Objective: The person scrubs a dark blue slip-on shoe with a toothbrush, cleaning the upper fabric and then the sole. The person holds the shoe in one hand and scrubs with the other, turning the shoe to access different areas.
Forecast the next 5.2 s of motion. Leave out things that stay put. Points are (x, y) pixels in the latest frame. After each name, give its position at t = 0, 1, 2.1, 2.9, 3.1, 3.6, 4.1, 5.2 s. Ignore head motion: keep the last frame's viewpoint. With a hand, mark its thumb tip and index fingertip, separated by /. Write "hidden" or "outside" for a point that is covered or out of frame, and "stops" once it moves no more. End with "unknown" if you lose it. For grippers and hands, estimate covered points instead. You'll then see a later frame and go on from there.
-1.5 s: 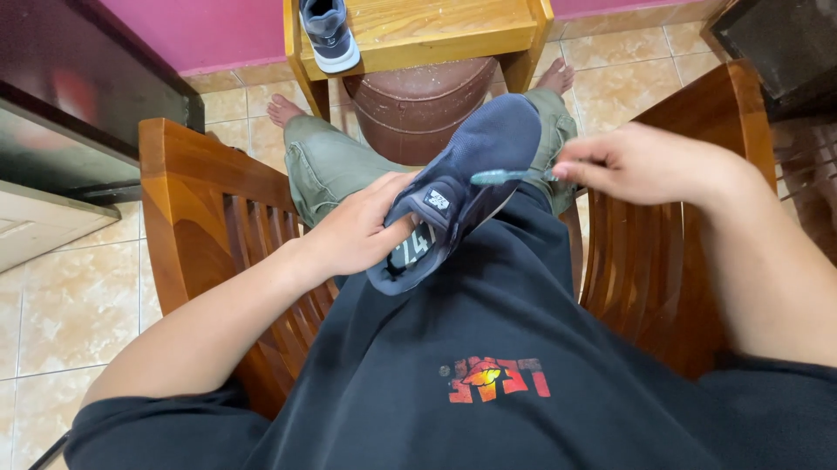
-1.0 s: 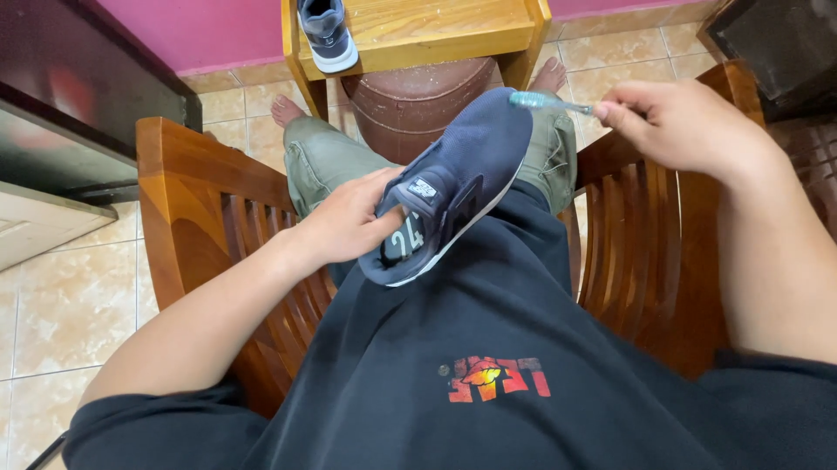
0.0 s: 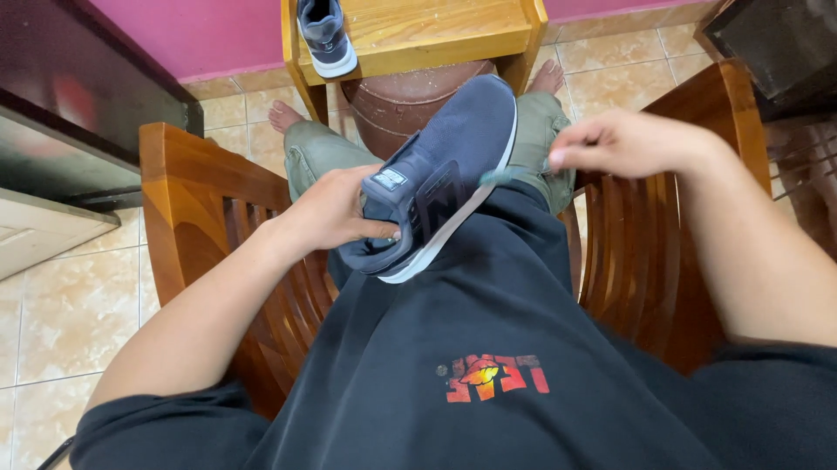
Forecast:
dark blue slip-on shoe: (435, 179) (447, 185) (444, 182) (438, 180) (439, 182) (438, 187) (441, 186) (393, 83)
teal toothbrush: (530, 171) (539, 147) (501, 169) (505, 137) (494, 152) (506, 142) (492, 148) (443, 38)
left hand: (400, 235)/(400, 196) (407, 234)/(414, 199) (400, 225)/(412, 179) (403, 218)/(406, 199) (401, 219)/(411, 177) (404, 203)/(412, 182) (404, 208)/(414, 178) (341, 102)/(351, 112)
right hand: (554, 160)/(549, 173) (568, 147)/(562, 153) (526, 162)/(530, 173) (532, 137)/(532, 141) (526, 155)/(528, 164) (528, 145)/(530, 163) (523, 154)/(528, 168) (442, 96)/(472, 92)

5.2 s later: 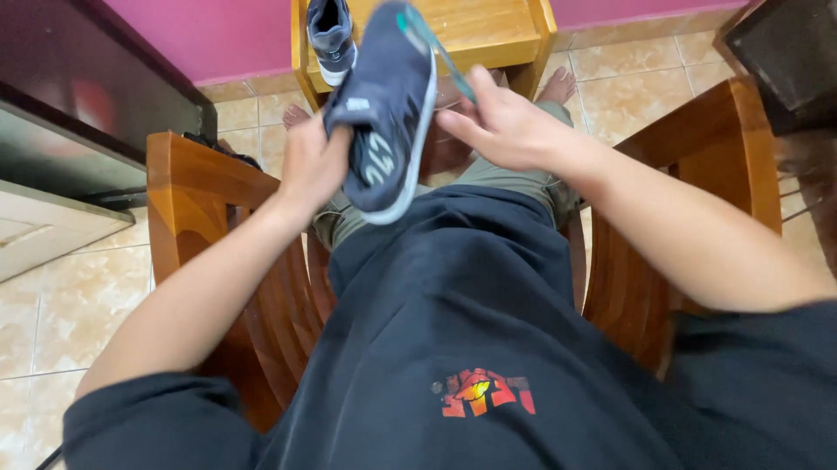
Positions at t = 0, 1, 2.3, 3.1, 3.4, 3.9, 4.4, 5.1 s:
dark blue slip-on shoe: (385, 111) (421, 23) (339, 43) stops
dark blue slip-on shoe: (331, 37) (316, 14) (346, 111) (408, 103) (386, 120) (411, 133) (408, 131) (417, 130)
teal toothbrush: (445, 59) (522, 46) (495, 19) (507, 120) (465, 132) (444, 145) (507, 75) (492, 79)
left hand: (343, 119)/(353, 127) (362, 85)/(334, 25) (350, 186)/(344, 190) (406, 175)/(376, 109) (422, 160)/(374, 106) (433, 169)/(389, 112) (430, 162)/(385, 114) (436, 170)/(398, 112)
right hand: (442, 116)/(473, 111) (488, 93)/(502, 81) (466, 48)/(478, 59) (429, 163)/(470, 146) (418, 185)/(451, 158) (457, 147)/(456, 146) (519, 98)/(507, 104) (508, 99)/(501, 92)

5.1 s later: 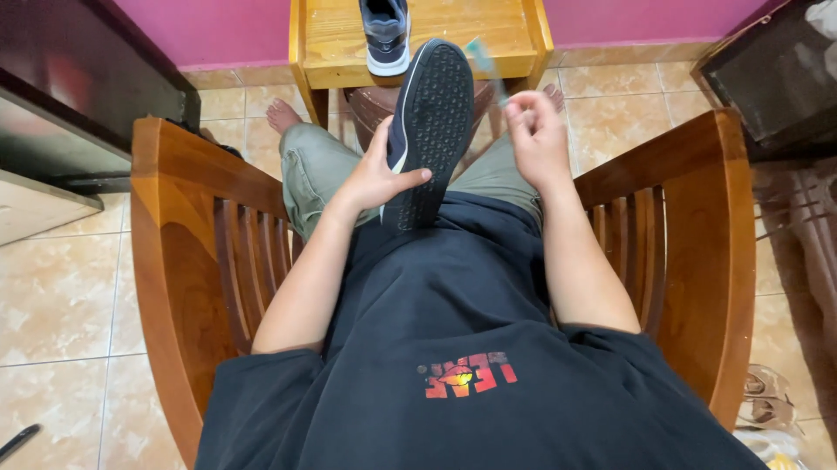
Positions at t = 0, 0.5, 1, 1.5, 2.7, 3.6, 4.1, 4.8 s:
dark blue slip-on shoe: (429, 131) (431, 134) (420, 129) (412, 129) (406, 130) (414, 131) stops
teal toothbrush: (498, 86) (483, 125) (474, 155) (461, 161) (456, 162) (458, 168) (459, 168) (440, 183)
left hand: (439, 172)/(402, 112) (441, 176)/(408, 108) (431, 168)/(400, 105) (413, 187)/(387, 113) (406, 142)/(388, 111) (418, 144)/(400, 110) (421, 143)/(400, 107) (404, 146)/(400, 117)
right hand: (513, 107)/(507, 100) (495, 137)/(496, 127) (495, 162)/(491, 154) (484, 166)/(480, 159) (473, 169)/(473, 160) (479, 172)/(478, 166) (481, 173)/(478, 167) (457, 183)/(461, 182)

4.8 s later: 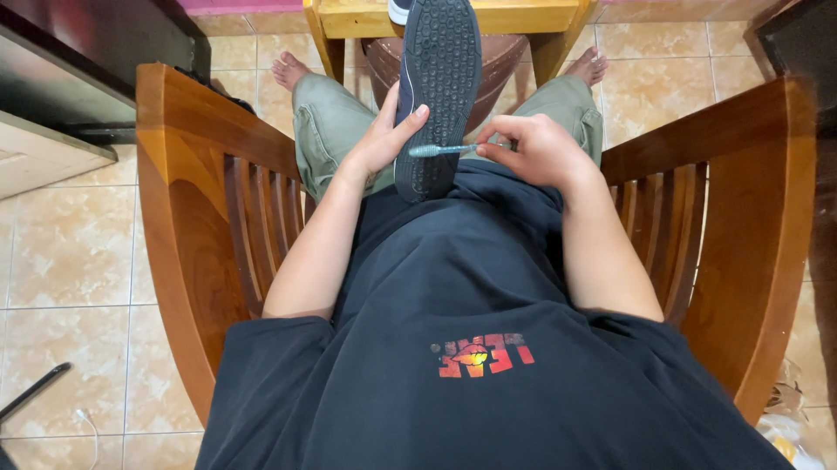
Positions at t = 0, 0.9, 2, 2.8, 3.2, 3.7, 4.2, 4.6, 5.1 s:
dark blue slip-on shoe: (437, 94) (434, 93) (414, 96) (405, 94) stops
teal toothbrush: (462, 149) (471, 137) (473, 146) (474, 146) (469, 166) (470, 159) (471, 151) stops
left hand: (425, 106)/(422, 73) (421, 103)/(417, 75) (401, 98)/(403, 80) (394, 95)/(392, 84) (389, 94)/(391, 85) (390, 95)/(392, 90) stops
right hand: (481, 150)/(485, 149) (491, 143)/(495, 142) (493, 149)/(495, 148) (492, 149)/(497, 150) (489, 168)/(490, 169) (488, 161)/(490, 163) stops

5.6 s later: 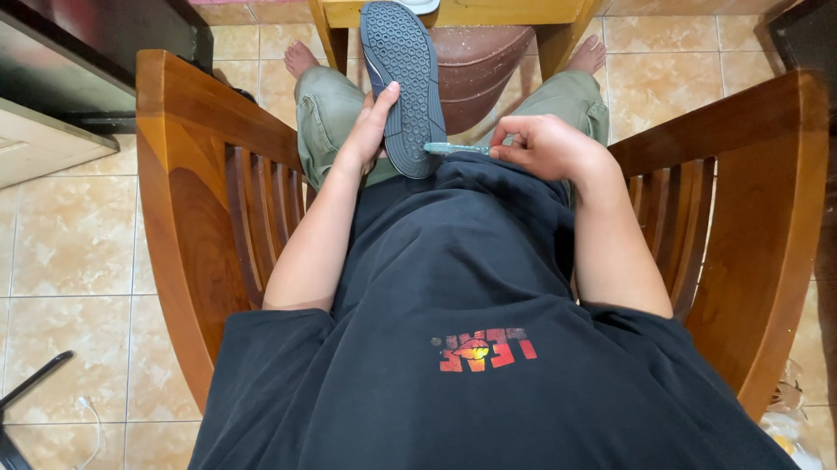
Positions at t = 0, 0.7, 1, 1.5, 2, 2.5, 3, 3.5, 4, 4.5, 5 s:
teal toothbrush: (476, 150) (481, 138) (476, 142) (474, 133) (471, 149) (474, 133) (467, 168) (476, 135) (472, 129) (476, 132) (488, 88)
right hand: (492, 153)/(497, 156) (498, 141)/(503, 148) (492, 146)/(498, 150) (493, 138)/(497, 142) (486, 153)/(492, 155) (492, 138)/(496, 139) (483, 165)/(485, 167) (494, 143)/(497, 141) (491, 135)/(493, 135) (492, 139)/(495, 137) (504, 102)/(508, 102)

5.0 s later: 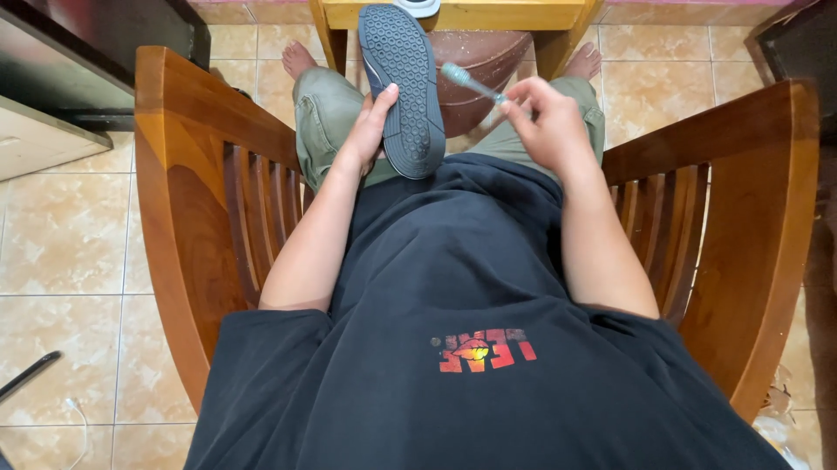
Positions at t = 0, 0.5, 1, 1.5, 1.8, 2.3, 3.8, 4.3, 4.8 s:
dark blue slip-on shoe: (403, 89) (420, 84) (419, 83) (424, 83) (423, 84) (430, 84) (440, 66) (493, 83) (500, 90)
teal toothbrush: (487, 91) (474, 138) (488, 103) (492, 125) (499, 99) (514, 93) (570, 30) (654, 101) (675, 119)
left hand: (392, 85)/(394, 85) (413, 106)/(410, 66) (421, 106)/(407, 64) (423, 110)/(407, 61) (423, 110)/(407, 65) (435, 110)/(414, 60) (419, 84)/(425, 36) (476, 127)/(443, 20) (477, 147)/(438, 28)
right hand: (503, 106)/(507, 106) (487, 143)/(488, 144) (510, 114)/(507, 106) (517, 134)/(514, 127) (522, 112)/(519, 105) (538, 109)/(535, 105) (578, 64)/(559, 67) (557, 132)/(576, 117) (559, 149)/(586, 130)

